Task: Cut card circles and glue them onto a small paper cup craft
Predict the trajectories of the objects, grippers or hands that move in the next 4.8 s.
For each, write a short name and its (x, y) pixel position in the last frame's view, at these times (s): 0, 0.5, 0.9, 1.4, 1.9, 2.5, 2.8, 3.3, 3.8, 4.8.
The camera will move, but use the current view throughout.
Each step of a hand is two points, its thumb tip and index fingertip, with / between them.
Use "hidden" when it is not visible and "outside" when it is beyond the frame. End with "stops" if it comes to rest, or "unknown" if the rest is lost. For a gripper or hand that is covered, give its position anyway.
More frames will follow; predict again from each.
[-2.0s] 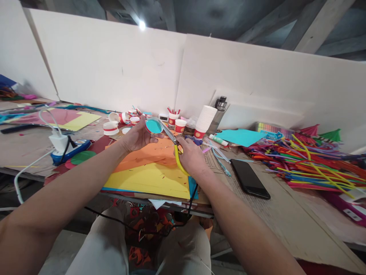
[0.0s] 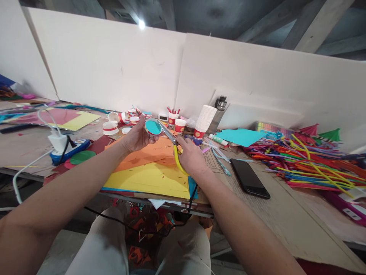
cut paper cup piece with teal circle: (153, 128) (152, 126) (151, 126) (154, 130) (153, 129) (155, 131) (156, 132) (153, 130) (153, 134) (121, 104)
scissors with yellow and red handles: (176, 144) (175, 144) (175, 144) (175, 144) (174, 145) (175, 143) (176, 144) (175, 145) (174, 145) (168, 161)
left hand: (142, 109)/(160, 125) (145, 111)/(156, 124) (145, 112)/(156, 124) (150, 116)/(159, 127) (149, 116)/(160, 127) (149, 115)/(161, 128) (150, 116)/(162, 130) (146, 112)/(159, 129) (150, 118)/(161, 132) (104, 95)/(122, 99)
right hand: (177, 147)/(175, 141) (177, 148)/(174, 140) (175, 148)/(174, 143) (176, 150)/(175, 140) (176, 149)/(174, 142) (176, 149)/(175, 141) (176, 149)/(175, 140) (176, 149)/(175, 142) (176, 150)/(174, 143) (166, 160)/(166, 155)

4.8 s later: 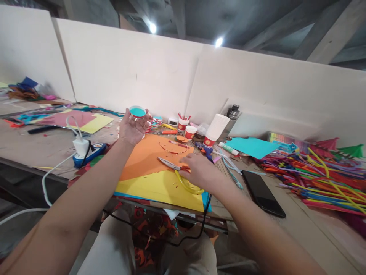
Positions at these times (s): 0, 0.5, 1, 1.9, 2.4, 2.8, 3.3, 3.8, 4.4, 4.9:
cut paper cup piece with teal circle: (138, 113) (122, 105) (143, 111) (171, 136) (171, 137) hidden hidden hidden hidden hidden
left hand: (124, 104)/(140, 108) (111, 102)/(123, 99) (135, 106)/(143, 103) (171, 140)/(176, 128) (172, 140)/(176, 129) (173, 141)/(178, 130) (173, 142)/(178, 138) (171, 138)/(174, 133) (171, 136)/(175, 137) (169, 139)/(173, 140)
right hand: (179, 169)/(178, 164) (137, 132)/(142, 130) unknown

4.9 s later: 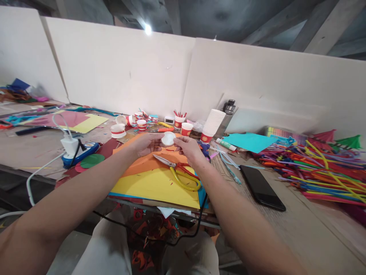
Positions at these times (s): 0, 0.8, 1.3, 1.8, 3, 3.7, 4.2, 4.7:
cut paper cup piece with teal circle: hidden (164, 144) (158, 130) stops
white paper cup bottom: (168, 138) (170, 140) (175, 154) stops
orange card circle: hidden hidden hidden hidden (178, 136) (178, 135) (178, 128) (197, 126)
left hand: (164, 135)/(168, 136) (168, 135)/(171, 137) (155, 119)/(159, 127) (152, 118)/(156, 127) (152, 117)/(157, 125) (155, 118)/(158, 126) stops
right hand: (173, 138)/(174, 141) (167, 144)/(173, 137) (173, 155)/(176, 151) (194, 140)/(193, 141) (180, 138)/(181, 133) (176, 137)/(178, 132) (179, 128)/(178, 125) (202, 120)/(196, 121)

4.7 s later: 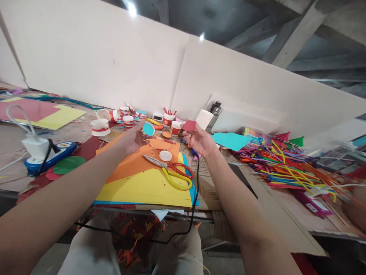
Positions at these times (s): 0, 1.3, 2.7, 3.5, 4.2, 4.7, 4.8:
cut paper cup piece with teal circle: (148, 129) hidden (156, 139) (160, 145) stops
orange card circle: (189, 126) (188, 135) (156, 138) (160, 144) stops
right hand: (194, 120)/(188, 121) (182, 142)/(186, 128) (163, 140)/(169, 132) (160, 148)/(163, 138) (165, 144)/(166, 139) (162, 147)/(161, 145) (161, 147)/(161, 146)

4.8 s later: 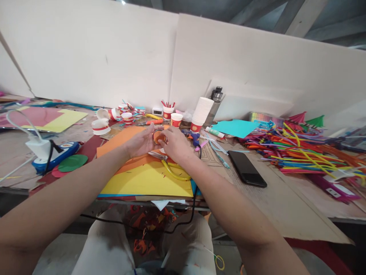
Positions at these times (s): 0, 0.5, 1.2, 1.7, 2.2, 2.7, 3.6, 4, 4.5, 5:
cut paper cup piece with teal circle: (159, 138) (159, 137) (155, 134) (155, 131) (154, 134) hidden hidden hidden (156, 132) (155, 132)
white paper cup bottom: (165, 149) (165, 149) (165, 149) (163, 148) (164, 132) stops
orange card circle: (159, 137) (159, 137) (155, 133) (155, 131) (154, 134) hidden hidden hidden (156, 132) hidden
left hand: (155, 122)/(166, 127) (158, 124)/(168, 129) (160, 135)/(161, 129) (159, 131)/(159, 128) (153, 126)/(159, 127) (157, 128)/(167, 125) (156, 125)/(166, 124) stops
right hand: (160, 140)/(160, 138) (160, 141)/(160, 129) (171, 133)/(170, 132) (162, 150)/(165, 148) (162, 137)/(165, 125) (159, 140)/(160, 128) (163, 136)/(163, 128) stops

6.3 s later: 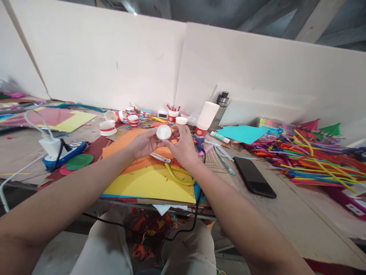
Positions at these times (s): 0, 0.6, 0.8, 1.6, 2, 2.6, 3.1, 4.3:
cut paper cup piece with teal circle: hidden (160, 136) (161, 136) (165, 142) (164, 143) (163, 140) (164, 141) (162, 135)
white paper cup bottom: (164, 132) (166, 133) (176, 129) hidden hidden hidden hidden hidden
orange card circle: hidden (159, 136) (161, 136) (165, 141) (165, 143) (163, 140) (164, 141) (161, 134)
left hand: (160, 127)/(170, 126) (160, 128)/(169, 125) (160, 130)/(167, 129) (163, 134)/(170, 131) (165, 136)/(173, 133) (166, 140)/(169, 133) (163, 146)/(171, 132) (163, 136)/(164, 132)
right hand: (165, 140)/(170, 128) (166, 137)/(169, 130) (174, 130)/(178, 130) (166, 145)/(167, 137) (167, 145)/(168, 138) (171, 138)/(168, 133) (168, 144)/(168, 140) (168, 140)/(167, 137)

